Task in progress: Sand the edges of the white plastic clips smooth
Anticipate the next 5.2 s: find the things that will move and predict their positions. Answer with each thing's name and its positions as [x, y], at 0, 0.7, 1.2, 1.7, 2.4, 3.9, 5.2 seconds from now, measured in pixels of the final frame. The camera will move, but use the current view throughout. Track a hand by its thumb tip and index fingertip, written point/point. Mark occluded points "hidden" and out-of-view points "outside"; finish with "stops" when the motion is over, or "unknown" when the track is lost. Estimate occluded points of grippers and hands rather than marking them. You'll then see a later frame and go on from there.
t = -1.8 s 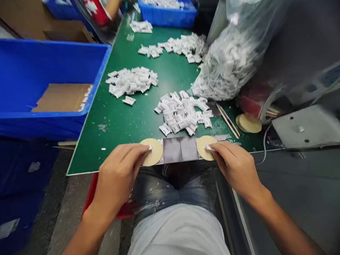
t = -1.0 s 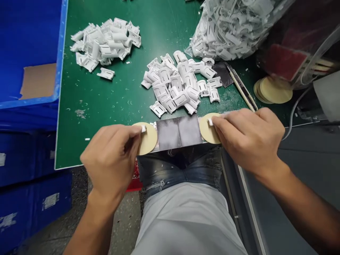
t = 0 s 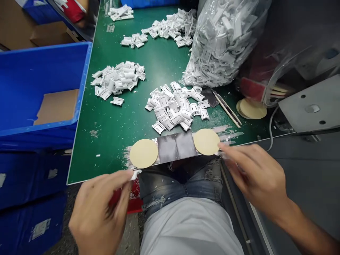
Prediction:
white plastic clip: [135, 174] [145, 150] [144, 143] [144, 162] [168, 139] [174, 168] [137, 146]
white plastic clip: [221, 152] [207, 143] [203, 132] [211, 151] [177, 136] [185, 160] [213, 140]
left hand: [132, 178]/[135, 169] [142, 157]/[144, 155] [142, 157]/[143, 156] [140, 157]/[144, 156] [165, 150]/[169, 155] [165, 166]/[171, 171] [139, 146]/[137, 143]
right hand: [227, 157]/[218, 148] [215, 144]/[211, 146] [213, 141]/[214, 148] [215, 142]/[212, 145] [184, 143]/[182, 148] [198, 157]/[187, 156] [214, 128]/[209, 131]

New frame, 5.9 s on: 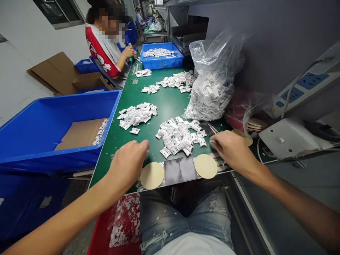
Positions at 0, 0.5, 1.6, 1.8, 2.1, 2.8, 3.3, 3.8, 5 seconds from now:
white plastic clip: [152, 180] [155, 189] [167, 167] [169, 164] [169, 142] hidden hidden hidden hidden
white plastic clip: [210, 181] [209, 195] [191, 165] [189, 160] [177, 142] hidden hidden hidden hidden
white plastic clip: hidden hidden hidden hidden hidden [131, 155] [130, 157] [155, 174] hidden
white plastic clip: hidden hidden hidden hidden hidden [155, 113] [196, 133] [206, 166] [220, 176]
left hand: [151, 162]/[150, 163] [154, 184]/[153, 186] [172, 185]/[175, 186] [169, 170]/[168, 164] [173, 145]/[168, 139] [128, 152]/[133, 145] [129, 157]/[132, 158] [151, 176]/[153, 176] unknown
right hand: [212, 151]/[209, 154] [208, 186]/[207, 189] [189, 181]/[188, 188] [187, 169]/[185, 169] [178, 145]/[176, 144] [151, 112]/[153, 108] [199, 135]/[197, 138] [211, 165]/[206, 165] [221, 179]/[214, 170]

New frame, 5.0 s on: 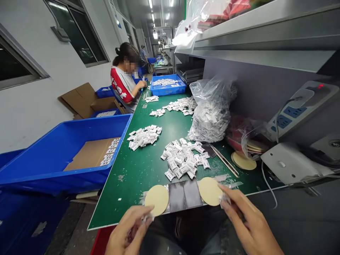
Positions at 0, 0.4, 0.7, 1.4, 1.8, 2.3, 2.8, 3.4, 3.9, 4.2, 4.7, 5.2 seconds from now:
white plastic clip: hidden [157, 191] [159, 190] [158, 197] [158, 200] [178, 206] [182, 201] [177, 197] [183, 196] [152, 220] [152, 200] [150, 183]
white plastic clip: [224, 200] [210, 186] [207, 182] [211, 191] [210, 192] [191, 204] [189, 199] [189, 196] [189, 192] [217, 206] [211, 190] [214, 174]
right hand: [225, 204]/[218, 194] [213, 188]/[209, 184] [215, 186]/[210, 188] [217, 190]/[212, 191] [218, 190]/[213, 193] [196, 192]/[190, 195] [197, 203]/[192, 205] [195, 192]/[189, 192] [197, 199]/[192, 201] [222, 214]/[215, 204] [212, 185]/[207, 180] [213, 176]/[211, 174]

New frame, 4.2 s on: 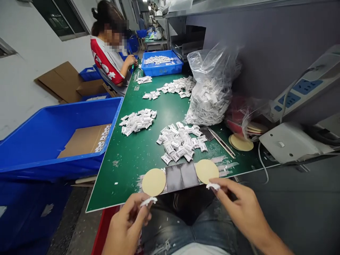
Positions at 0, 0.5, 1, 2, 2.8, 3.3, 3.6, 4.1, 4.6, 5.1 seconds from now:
white plastic clip: [149, 202] [147, 184] [145, 168] [170, 176] [167, 156] hidden hidden hidden hidden hidden
white plastic clip: [213, 186] [207, 172] [210, 157] [189, 179] [187, 166] hidden hidden hidden hidden hidden
white plastic clip: hidden hidden hidden hidden hidden hidden hidden hidden [154, 109] [189, 170]
pile of white plastic clips: [181, 142] [181, 142] [181, 142] [181, 142] [181, 142] [174, 143] [172, 141] [176, 143] stops
left hand: [147, 208]/[147, 203] [151, 182]/[150, 177] [150, 170]/[147, 168] [169, 174]/[165, 170] [171, 157]/[169, 155] [179, 165]/[173, 137] [179, 161]/[174, 134] [149, 120]/[146, 115] [134, 134]/[135, 122] [155, 181]/[155, 172]
right hand: [217, 193]/[211, 185] [208, 167]/[203, 162] [210, 158]/[208, 157] [192, 172]/[191, 169] [186, 168]/[183, 166] [182, 148]/[184, 131] [177, 145]/[179, 130] [156, 123]/[155, 116] [150, 114]/[151, 112] [191, 171]/[188, 165]

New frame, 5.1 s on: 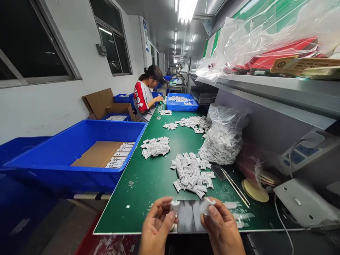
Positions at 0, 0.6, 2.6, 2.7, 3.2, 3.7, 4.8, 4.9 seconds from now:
white plastic clip: [175, 207] [152, 204] [161, 222] [162, 211] [188, 222] [165, 205] [162, 216] [162, 217]
white plastic clip: [206, 206] [227, 206] [222, 221] [218, 204] [198, 221] [217, 204] [233, 232] [229, 218]
left hand: [174, 209]/[172, 200] [159, 201]/[156, 195] [161, 220]/[165, 223] [158, 221]/[162, 225] [184, 208]/[187, 218] [163, 214]/[169, 214] unknown
right hand: [208, 206]/[204, 201] [229, 208]/[224, 201] [225, 228]/[221, 217] [228, 223]/[223, 217] [206, 208]/[197, 210] [222, 211]/[219, 206] [236, 223]/[227, 219] [233, 219]/[226, 207]

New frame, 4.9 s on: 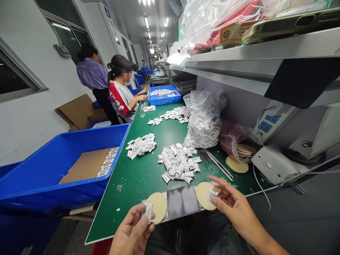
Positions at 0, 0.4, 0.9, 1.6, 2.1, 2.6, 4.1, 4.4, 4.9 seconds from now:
white plastic clip: [148, 212] [150, 198] [150, 205] [174, 200] [173, 188] hidden hidden hidden hidden
white plastic clip: [212, 196] [211, 180] [208, 197] [189, 200] [187, 183] hidden hidden hidden hidden
white plastic clip: hidden hidden hidden hidden hidden hidden [129, 151] [129, 174] [149, 199]
white plastic clip: hidden hidden hidden hidden hidden hidden [185, 147] [208, 182] [204, 192]
left hand: [147, 212]/[141, 202] [156, 199]/[154, 197] [153, 195]/[151, 196] [177, 194]/[175, 191] [175, 190]/[173, 186] [143, 152]/[141, 149] [132, 150]/[131, 147] [135, 174]/[138, 165] [150, 202]/[154, 193]
right hand: [214, 196]/[209, 187] [209, 183]/[206, 181] [207, 182]/[203, 183] [188, 191]/[185, 188] [187, 184]/[184, 182] [169, 156]/[168, 151] [181, 146]/[180, 146] [207, 182]/[203, 180] [212, 193]/[204, 195]

